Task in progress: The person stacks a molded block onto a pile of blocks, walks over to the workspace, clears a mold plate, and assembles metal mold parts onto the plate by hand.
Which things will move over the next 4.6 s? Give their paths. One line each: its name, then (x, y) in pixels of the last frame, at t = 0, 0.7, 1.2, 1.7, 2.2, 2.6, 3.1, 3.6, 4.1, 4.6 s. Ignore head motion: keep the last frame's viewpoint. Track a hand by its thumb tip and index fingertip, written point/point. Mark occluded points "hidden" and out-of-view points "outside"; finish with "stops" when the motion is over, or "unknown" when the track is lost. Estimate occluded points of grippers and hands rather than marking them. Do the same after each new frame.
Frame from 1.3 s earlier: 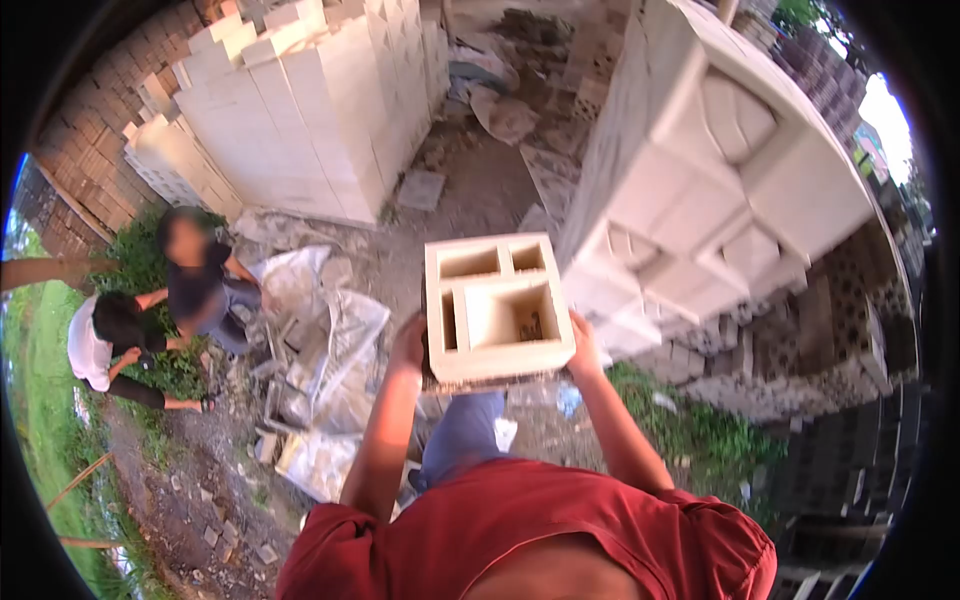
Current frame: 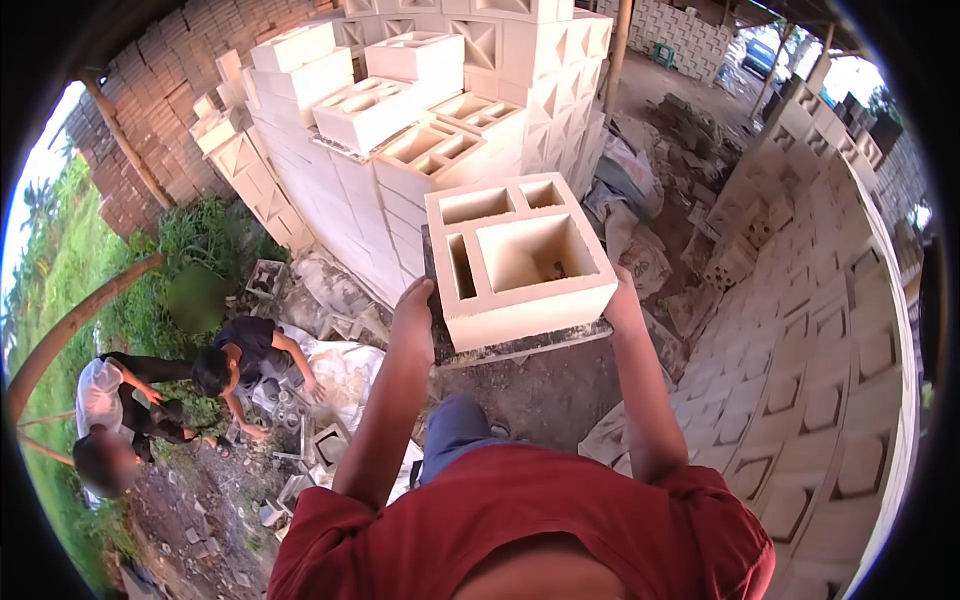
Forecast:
cream molded block on a board: (518, 262) (467, 155) (464, 144) (458, 143) (453, 146) stops
left hand: (431, 282)/(448, 274) (398, 180)/(408, 174) (416, 175)/(427, 169) (412, 181)/(418, 177) (407, 185)/(398, 184) (407, 184)/(397, 186) (409, 177)/(398, 180) (411, 176)/(410, 169) (413, 170)/(404, 167) (398, 179)/(393, 180)
right hand: (589, 265)/(576, 260) (520, 143)/(512, 145) (506, 126)/(497, 129) (497, 121)/(489, 131) (501, 115)/(491, 124) (499, 113)/(490, 124) (500, 114)/(490, 127) (499, 113)/(486, 125) (501, 127)/(489, 133) (492, 124)/(479, 135)

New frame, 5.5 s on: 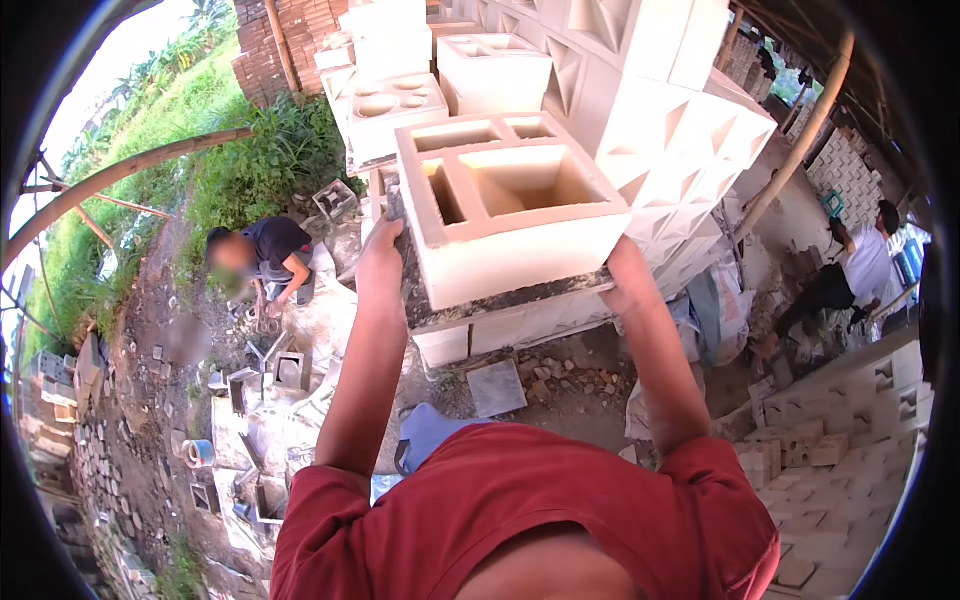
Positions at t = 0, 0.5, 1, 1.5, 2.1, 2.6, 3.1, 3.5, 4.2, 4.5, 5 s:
cream molded block on a board: (510, 210) (709, 286) (780, 306) (817, 219) (785, 112) (751, 100) (738, 95) (742, 94) (758, 99) (767, 102) (771, 102)
left hand: (398, 222)/(413, 208) (613, 252)/(636, 252) (727, 285)/(736, 278) (788, 210)/(788, 195) (757, 91)/(750, 79) (696, 94)/(701, 93) (687, 100)/(674, 90) (696, 107)/(687, 97) (747, 120)/(732, 106) (736, 118)/(730, 108) (764, 135)/(752, 122)
right hand: (593, 221)/(573, 219) (764, 327)/(747, 314) (810, 336)/(798, 325) (838, 239)/(827, 231) (803, 137)/(793, 131) (776, 115)/(764, 110) (767, 114)/(754, 108) (774, 116)/(761, 109) (772, 115)/(759, 108) (796, 144)/(779, 124) (784, 140)/(779, 123)

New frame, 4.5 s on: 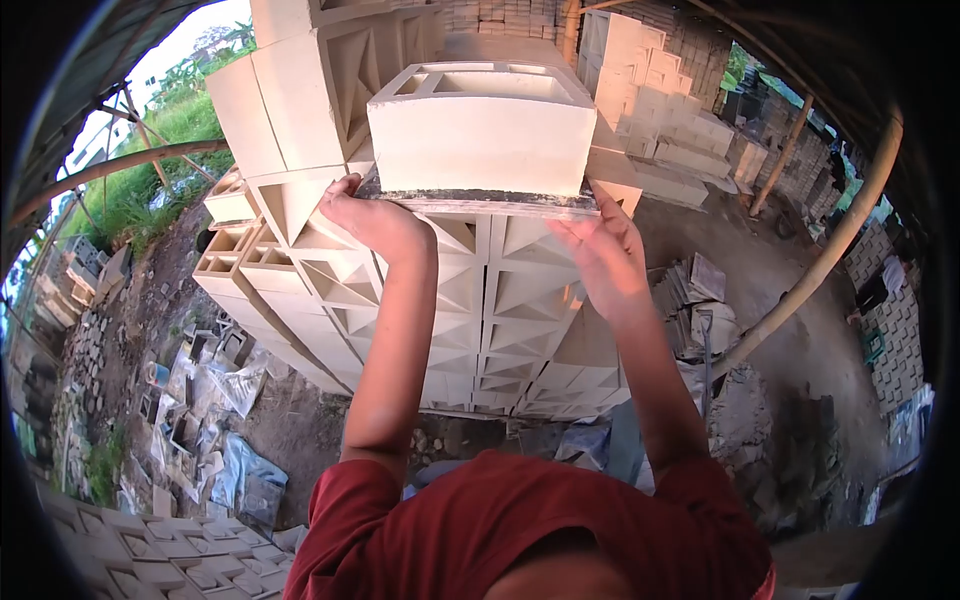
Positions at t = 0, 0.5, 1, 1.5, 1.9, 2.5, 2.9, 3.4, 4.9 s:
cream molded block on a board: (480, 135) (490, 131) (484, 130) (474, 119) (468, 112) (461, 107) (459, 104) (460, 105) hidden
left hand: (346, 193)/(354, 178) (369, 212)/(365, 192) (380, 205)/(365, 191) (379, 185)/(368, 176) (377, 173)/(363, 170) (377, 160)/(308, 194) (378, 154)/(312, 187) (379, 154)/(314, 187) (251, 562)/(260, 566)
right hand: (588, 218)/(572, 179) (574, 213)/(593, 179) (567, 214)/(590, 181) (552, 197)/(578, 167) (537, 187)/(569, 160) (527, 175)/(560, 152) (521, 171)/(555, 148) (521, 171)/(553, 151) (247, 495)/(246, 488)

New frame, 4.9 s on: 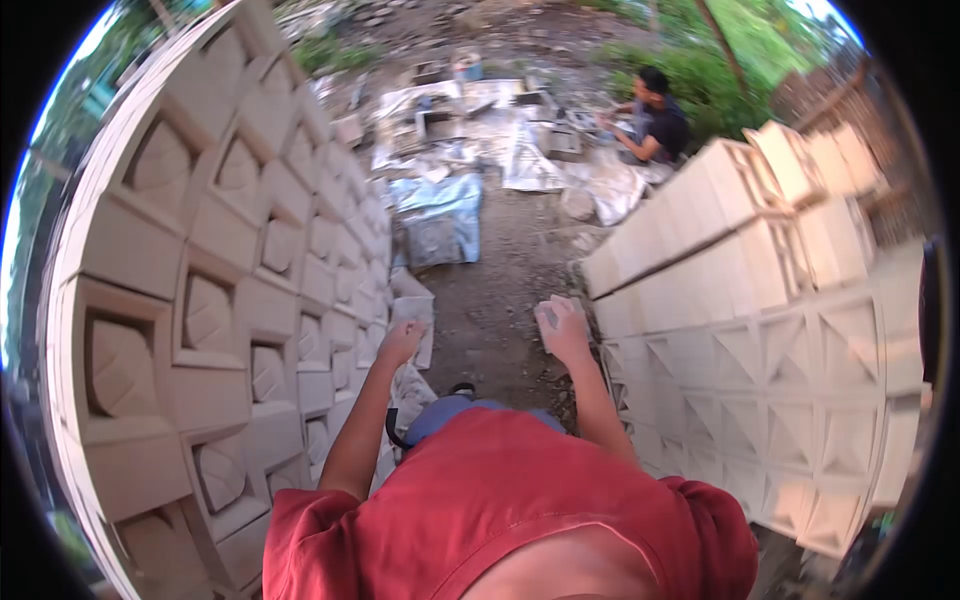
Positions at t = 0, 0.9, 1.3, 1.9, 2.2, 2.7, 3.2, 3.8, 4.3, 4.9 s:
left hand: (421, 322)/(415, 327) (405, 132)/(399, 140) (364, 90)/(363, 95) (334, 77)/(332, 84) (322, 43)/(321, 47) (378, 13)/(381, 15) (391, 26)/(395, 29) (398, 71)/(403, 74) (426, 103)/(430, 105) (434, 121)/(436, 122)
right hand: (542, 315)/(545, 305) (483, 102)/(482, 104) (427, 55)/(425, 57) (431, 60)/(430, 64) (407, 46)/(409, 49) (411, 59)/(413, 63) (400, 63)/(404, 67) (398, 117)/(399, 121) (417, 130)/(417, 134) (401, 132)/(404, 137)

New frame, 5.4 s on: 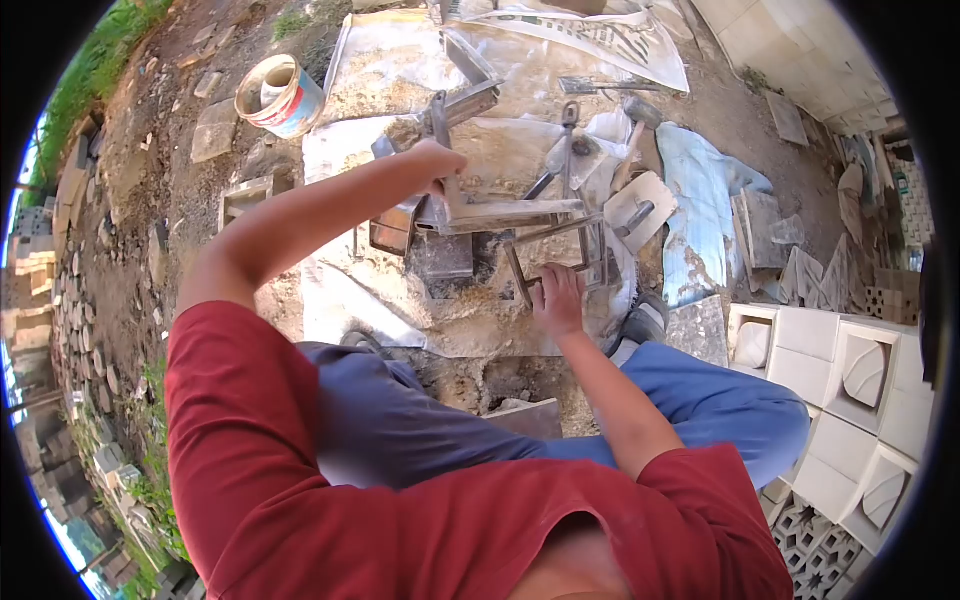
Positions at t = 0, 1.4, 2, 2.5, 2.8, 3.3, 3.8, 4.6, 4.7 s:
L-shaped metal mold wall: (468, 210) (295, 360) (264, 348) stops
metal grid frame: (555, 258) (529, 259) (529, 259) (529, 259) (529, 259) (532, 270) (556, 244) (596, 212) (596, 212)
flat metal mold insert: (427, 214) (397, 199) (313, 292) stops
rusty metal box insert: (393, 226) (393, 226) (396, 219) (492, 145) (517, 127) stops
flat metal mold insert: (449, 255) (449, 255) (449, 255) (453, 250) (433, 249) (332, 243) stops
left hand: (463, 167)/(453, 169) (276, 397)/(278, 398) (284, 311)/(262, 298) (443, 266)/(430, 213) (427, 274)/(425, 223) (405, 269)/(390, 253) (422, 264)/(400, 267) (414, 269)/(408, 277) (412, 268)/(406, 275)
right hand: (539, 285)/(542, 270) (394, 219)/(412, 220) (403, 213)/(401, 188) (508, 144)/(507, 146) (486, 203)/(486, 188) (525, 241)/(509, 224) (556, 213)/(546, 205) (506, 289)/(516, 281) (504, 288)/(515, 279)

